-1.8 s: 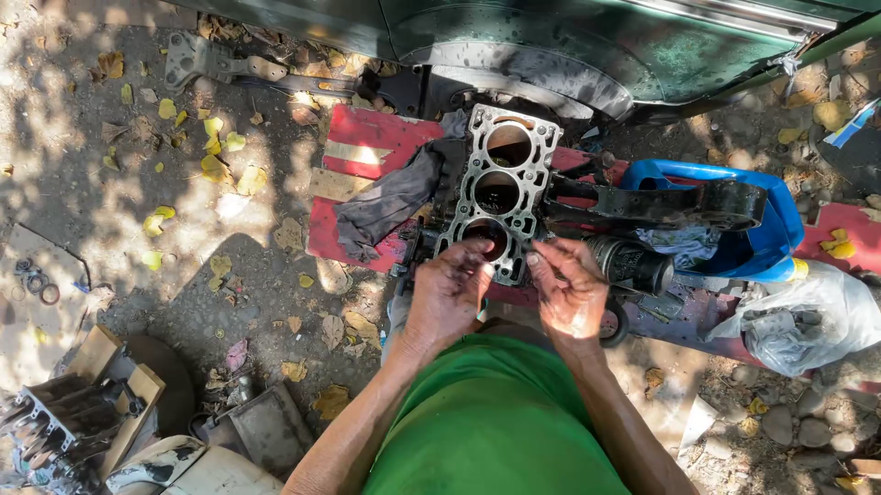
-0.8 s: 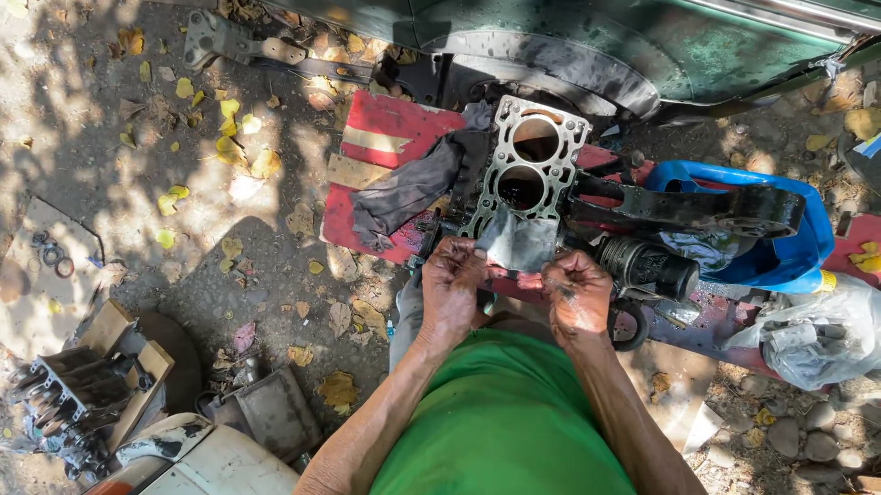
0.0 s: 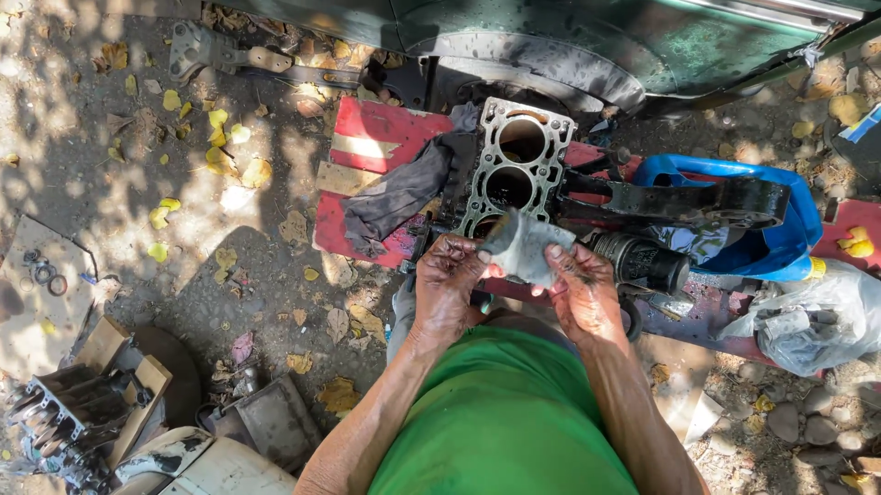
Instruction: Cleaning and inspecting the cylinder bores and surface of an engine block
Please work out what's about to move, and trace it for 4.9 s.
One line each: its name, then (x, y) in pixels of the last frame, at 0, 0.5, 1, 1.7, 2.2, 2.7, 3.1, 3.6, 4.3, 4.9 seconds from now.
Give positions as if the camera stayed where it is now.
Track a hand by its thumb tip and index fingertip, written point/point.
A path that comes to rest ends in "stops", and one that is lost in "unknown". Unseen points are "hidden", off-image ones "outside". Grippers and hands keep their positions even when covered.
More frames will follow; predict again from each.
gray sandpaper piece with yellow backing: (524, 247) (545, 257) (529, 255) (519, 236) (534, 278) (544, 255) (519, 217) (507, 258) hidden hidden
left hand: (481, 257)/(478, 255) (500, 266)/(497, 263) (525, 257)/(532, 250) (483, 240)/(481, 255) (501, 270)/(509, 234) (498, 282)/(519, 257) (461, 222)/(471, 193) (488, 269)/(501, 249) (505, 298)/(502, 278) (511, 287)/(494, 282)
right hand: (561, 252)/(555, 254) (587, 216)/(549, 248) (582, 237)/(551, 250) (541, 265)/(549, 253) (568, 264)/(563, 261) (561, 261)/(557, 232) (533, 223)/(545, 221) (505, 272)/(504, 257) (524, 280)/(523, 270) (545, 259)/(553, 257)

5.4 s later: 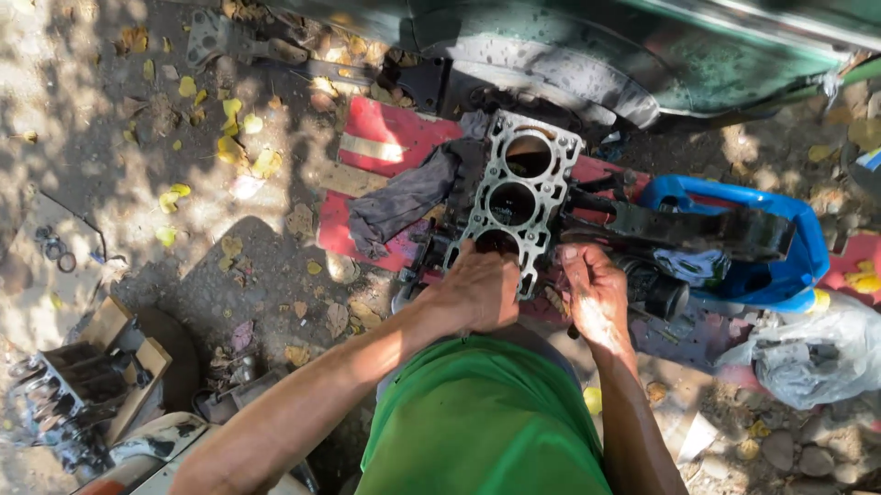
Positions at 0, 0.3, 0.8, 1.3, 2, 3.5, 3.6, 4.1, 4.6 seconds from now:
left hand: (516, 301)/(502, 279) (504, 301)/(508, 261) (440, 241)/(433, 220) (451, 224)/(446, 218) (453, 230)/(448, 221) (446, 231)/(445, 222) stops
right hand: (564, 252)/(555, 263) (539, 282)/(540, 233) (518, 311)/(509, 277) (497, 309)/(509, 254) (509, 262)/(513, 258) (523, 300)/(521, 265) (529, 310)/(522, 273) (554, 251)/(548, 247) (553, 234)/(555, 228)

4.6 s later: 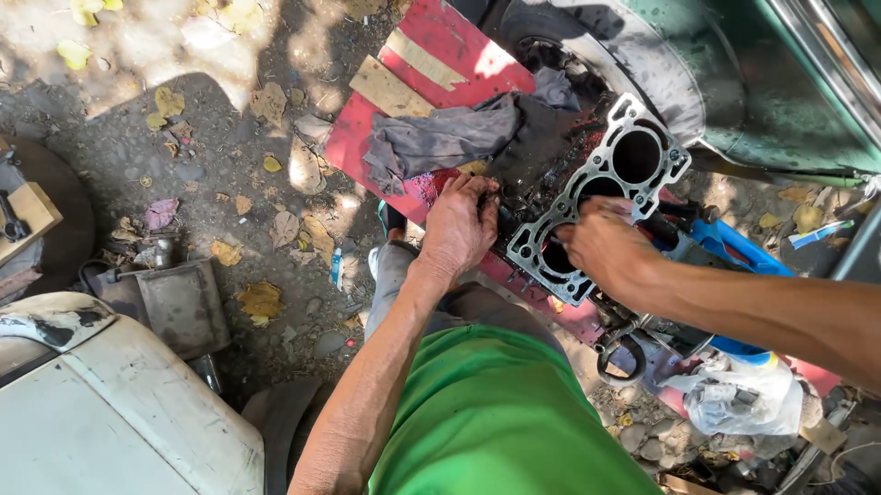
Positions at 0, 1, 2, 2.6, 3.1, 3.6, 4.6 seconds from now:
right hand: (603, 246)/(603, 238) (609, 264)/(587, 255) (547, 329)/(542, 269) (516, 275)/(535, 255) (551, 267)/(536, 253) (535, 257)/(525, 252) (583, 314)/(572, 301)

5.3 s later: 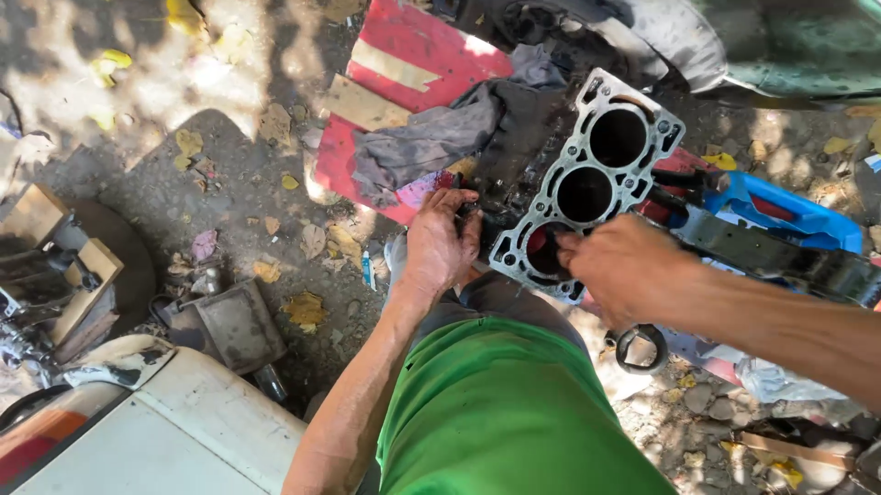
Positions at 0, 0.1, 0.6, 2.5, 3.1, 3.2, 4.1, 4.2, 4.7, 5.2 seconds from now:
right hand: (584, 290)/(590, 268) (561, 288)/(577, 266) (567, 227)/(582, 204) (527, 206)/(495, 148) (572, 221)/(571, 126) (580, 226)/(579, 121) (560, 233)/(600, 149) (589, 238)/(595, 193) (594, 269)/(577, 261) (600, 310)/(549, 266)

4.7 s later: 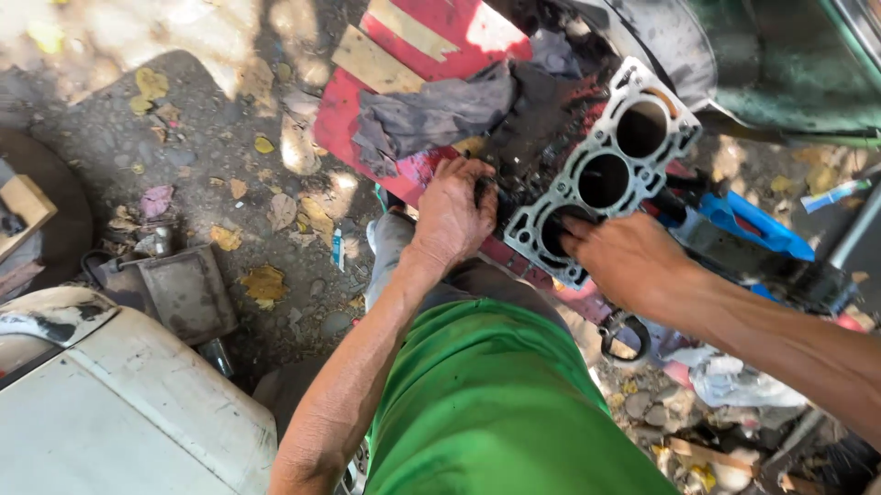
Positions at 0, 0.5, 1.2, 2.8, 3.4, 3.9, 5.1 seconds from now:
gray sandpaper piece with yellow backing: (556, 234) (557, 240) hidden hidden (553, 231) (553, 235) (545, 252)
right hand: (601, 257)/(583, 249) (609, 295)/(560, 249) (542, 265)/(535, 237) (597, 233)/(603, 229) (600, 249)/(585, 241) (550, 310)/(561, 244) (547, 328)/(550, 255)

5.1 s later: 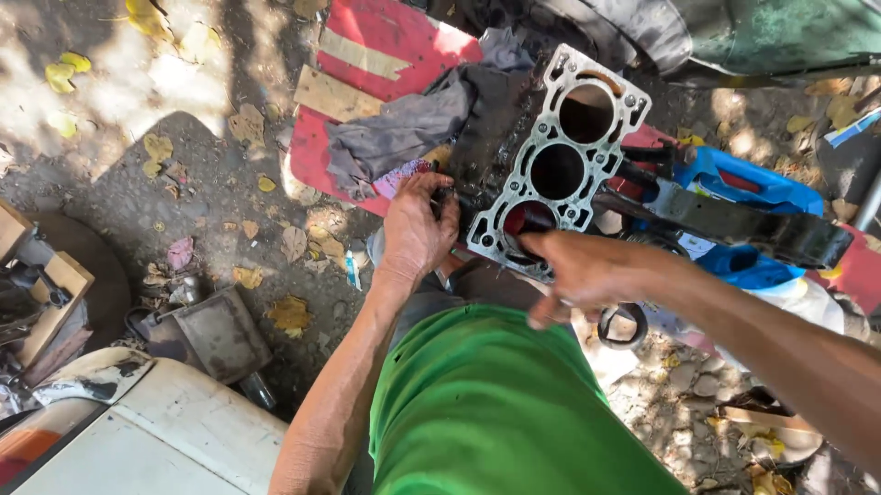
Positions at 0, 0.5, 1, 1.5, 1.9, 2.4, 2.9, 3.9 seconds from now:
gray sandpaper piece with yellow backing: (520, 246) (523, 245) (545, 253) (528, 232) (527, 234) hidden hidden hidden
right hand: (531, 322)/(529, 247) (546, 332)/(556, 279) (562, 330)/(548, 256) (595, 304)/(561, 238) (546, 248)/(558, 235) (541, 202)/(538, 155) (524, 177)/(492, 130) (533, 199)/(503, 118)

